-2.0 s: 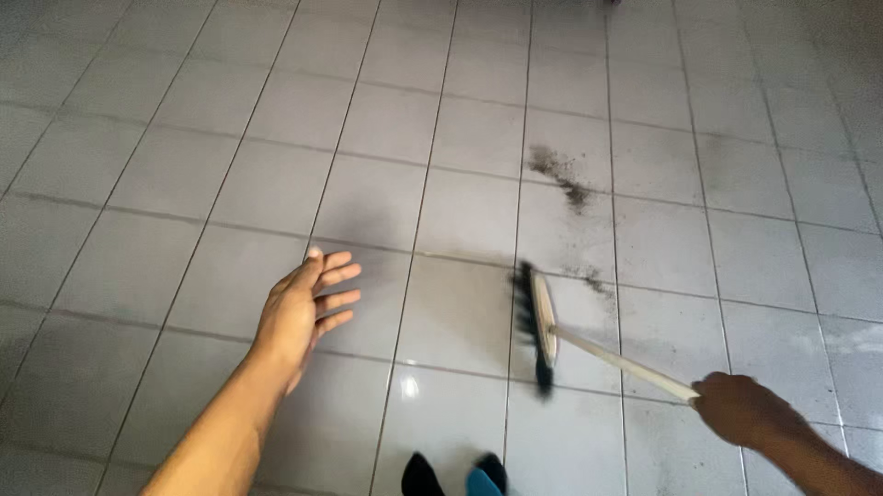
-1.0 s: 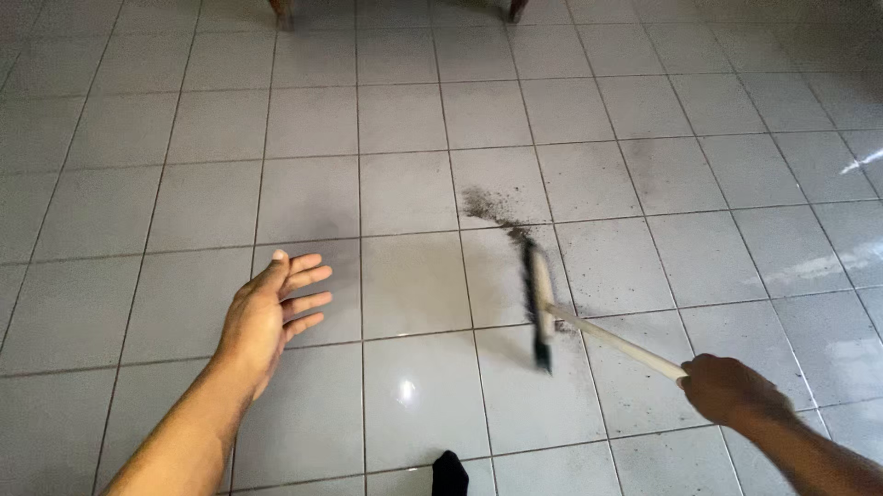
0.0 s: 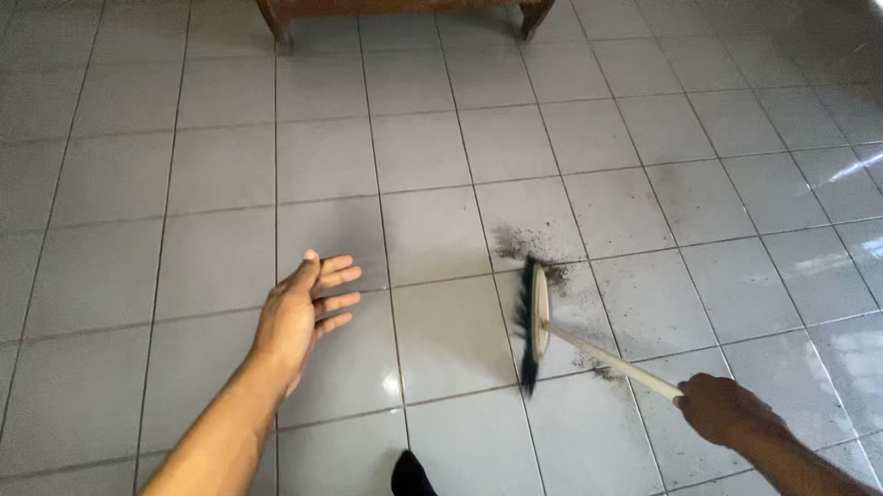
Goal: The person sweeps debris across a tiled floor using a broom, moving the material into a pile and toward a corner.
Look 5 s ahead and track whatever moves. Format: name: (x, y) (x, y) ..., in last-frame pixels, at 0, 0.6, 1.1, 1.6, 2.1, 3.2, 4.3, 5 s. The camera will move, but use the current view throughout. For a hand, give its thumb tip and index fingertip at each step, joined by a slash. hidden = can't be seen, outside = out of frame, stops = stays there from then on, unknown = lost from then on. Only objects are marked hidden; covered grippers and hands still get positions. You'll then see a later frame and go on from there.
white-handled broom with black bristles: (579, 344) (358, 298) (500, 219) (321, 191) (465, 153) (359, 93) (313, 15) (402, 93)
left hand: (307, 252)/(350, 260) (252, 144)/(302, 165) (240, 64)/(279, 93) (236, 0)/(276, 33) outside outside outside outside
right hand: (675, 401)/(682, 408) (434, 334)/(438, 330) (596, 269)/(597, 273) (390, 225)/(397, 232) (521, 181)/(530, 190) (412, 131)/(417, 143) (331, 38)/(341, 50) (406, 119)/(413, 139)

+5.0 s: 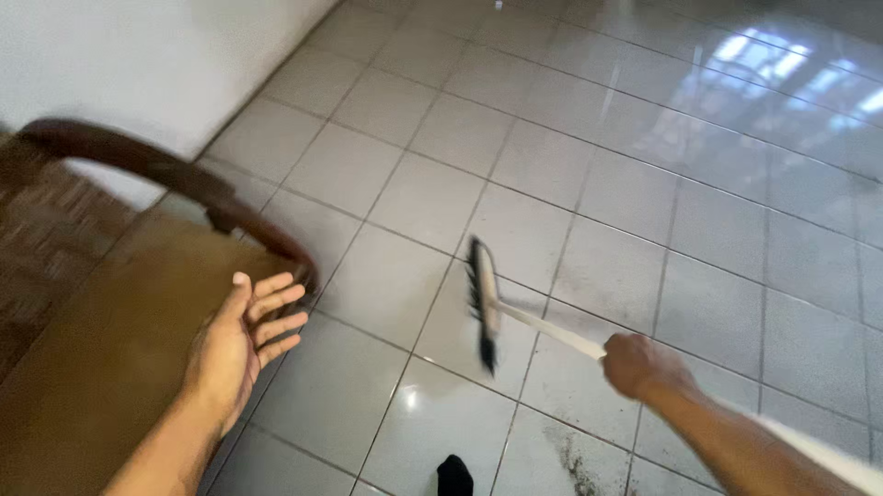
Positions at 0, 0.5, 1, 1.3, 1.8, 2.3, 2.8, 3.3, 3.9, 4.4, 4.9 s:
white-handled broom with black bristles: (535, 322) (481, 353) (608, 308) (619, 299) (751, 381) outside outside (774, 472) outside (786, 471) (711, 490)
left hand: (239, 269)/(290, 278) (448, 165)/(468, 193) (506, 137)/(518, 171) (598, 145)/(605, 177) (793, 196)/(777, 235) outside outside outside outside outside outside
right hand: (604, 364)/(614, 369) (525, 406)/(528, 406) (659, 366)/(672, 380) (693, 391)/(698, 426) outside outside outside outside outside outside outside

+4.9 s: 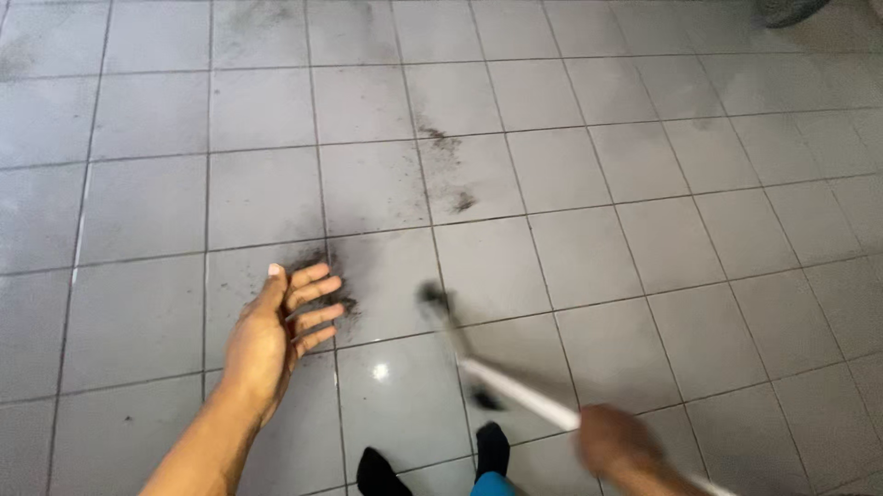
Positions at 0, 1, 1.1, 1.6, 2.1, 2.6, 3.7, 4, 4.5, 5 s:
white-handled broom with black bristles: (504, 383) (556, 274) (491, 316) (550, 237) (467, 283) (508, 208) (560, 151) (514, 246) (483, 193) (523, 224)
left hand: (272, 259)/(329, 268) (336, 217)/(378, 226) (335, 210)/(378, 223) (374, 162)/(413, 185) (365, 155)/(406, 178) (355, 137)/(393, 161) (374, 101)/(408, 128) (373, 117)/(406, 135) (360, 122)/(395, 139) (358, 115)/(393, 138)
right hand: (584, 436)/(591, 435) (621, 301)/(627, 301) (577, 327)/(584, 327) (638, 268)/(647, 276) (545, 301)/(552, 303) (587, 236)/(599, 244) (624, 170)/(632, 175) (598, 255)/(605, 255) (564, 205)/(571, 210) (591, 241)/(593, 244)

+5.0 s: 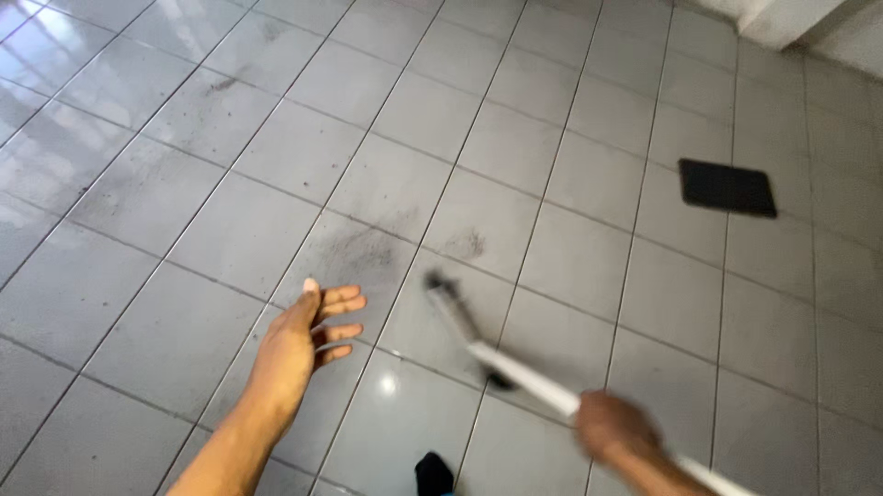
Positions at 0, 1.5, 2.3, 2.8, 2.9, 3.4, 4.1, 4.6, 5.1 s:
white-handled broom with black bristles: (513, 369) (532, 279) (496, 266) (483, 305) (419, 342) (430, 241) (488, 278) (567, 190) (397, 275)
left hand: (310, 276)/(358, 292) (304, 278)/(359, 280) (338, 251)/(387, 258) (283, 216)/(336, 232) (280, 217)/(332, 234) (309, 166)/(359, 191) (388, 118)/(424, 152) (399, 99)/(434, 129) (339, 114)/(379, 138)
right hand: (584, 421)/(588, 421) (614, 311)/(626, 317) (582, 295)/(594, 297) (573, 319)/(580, 315) (505, 354)/(510, 351) (505, 272)/(518, 279) (570, 306)/(576, 311) (638, 223)/(648, 236) (479, 297)/(485, 296)

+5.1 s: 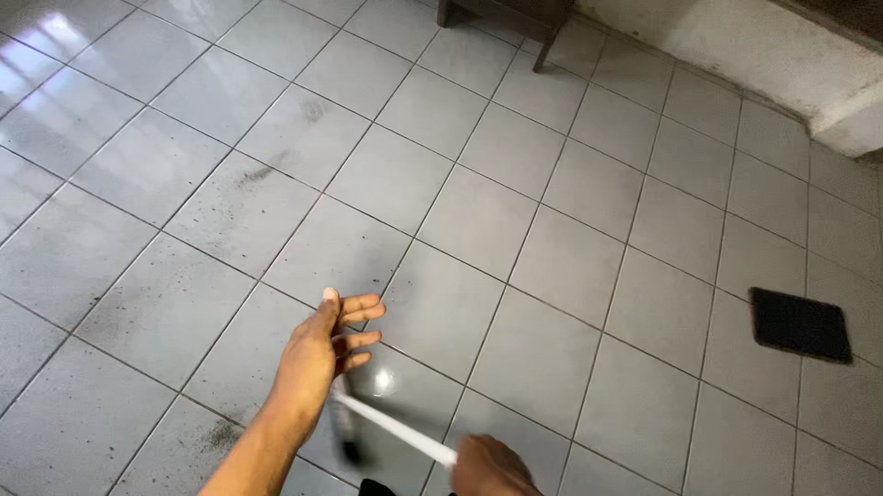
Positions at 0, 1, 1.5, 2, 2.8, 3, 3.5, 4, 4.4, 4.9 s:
white-handled broom with black bristles: (379, 419) (398, 330) (405, 224) (422, 205) (365, 87) (377, 71) (294, 97) (339, 4) (278, 74) outside
left hand: (329, 284)/(377, 301) (210, 240)/(274, 255) (229, 176)/(284, 187) (181, 136)/(242, 154) (126, 79)/(186, 97) (122, 64)/(179, 84) (110, 2)/(167, 25) outside outside outside
right hand: (469, 473)/(477, 466) (480, 345)/(482, 346) (485, 230)/(498, 235) (485, 205)/(490, 208) (422, 78)/(436, 79) (425, 57)/(433, 57) (344, 72)/(355, 73) outside (336, 49)/(349, 51) outside

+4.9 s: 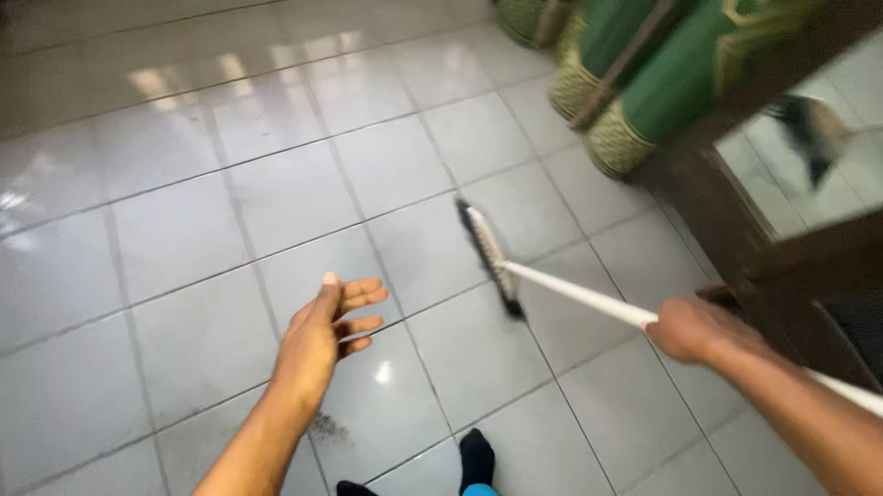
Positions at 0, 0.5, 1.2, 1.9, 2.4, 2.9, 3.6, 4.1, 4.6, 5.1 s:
white-handled broom with black bristles: (563, 287) (566, 339) (537, 294) (313, 339) (433, 224) (299, 286) (383, 176) (292, 179) (328, 129) (219, 150)
left hand: (328, 269)/(378, 285) (336, 240)/(383, 262) (286, 256)/(341, 271) (115, 270)/(196, 274) (133, 258)/(203, 265) (74, 181)/(150, 197) (1, 134)/(88, 153) (14, 107)/(94, 129) outside/(52, 105) outside/(54, 84)
right hand: (642, 326)/(655, 331) (632, 396)/(628, 392) (608, 336)/(611, 332) (396, 360)/(413, 358) (490, 236)/(502, 234) (369, 289)/(385, 288) (439, 179)/(444, 183) (363, 167)/(377, 165) (380, 115)/(385, 116) (294, 123)/(309, 122)

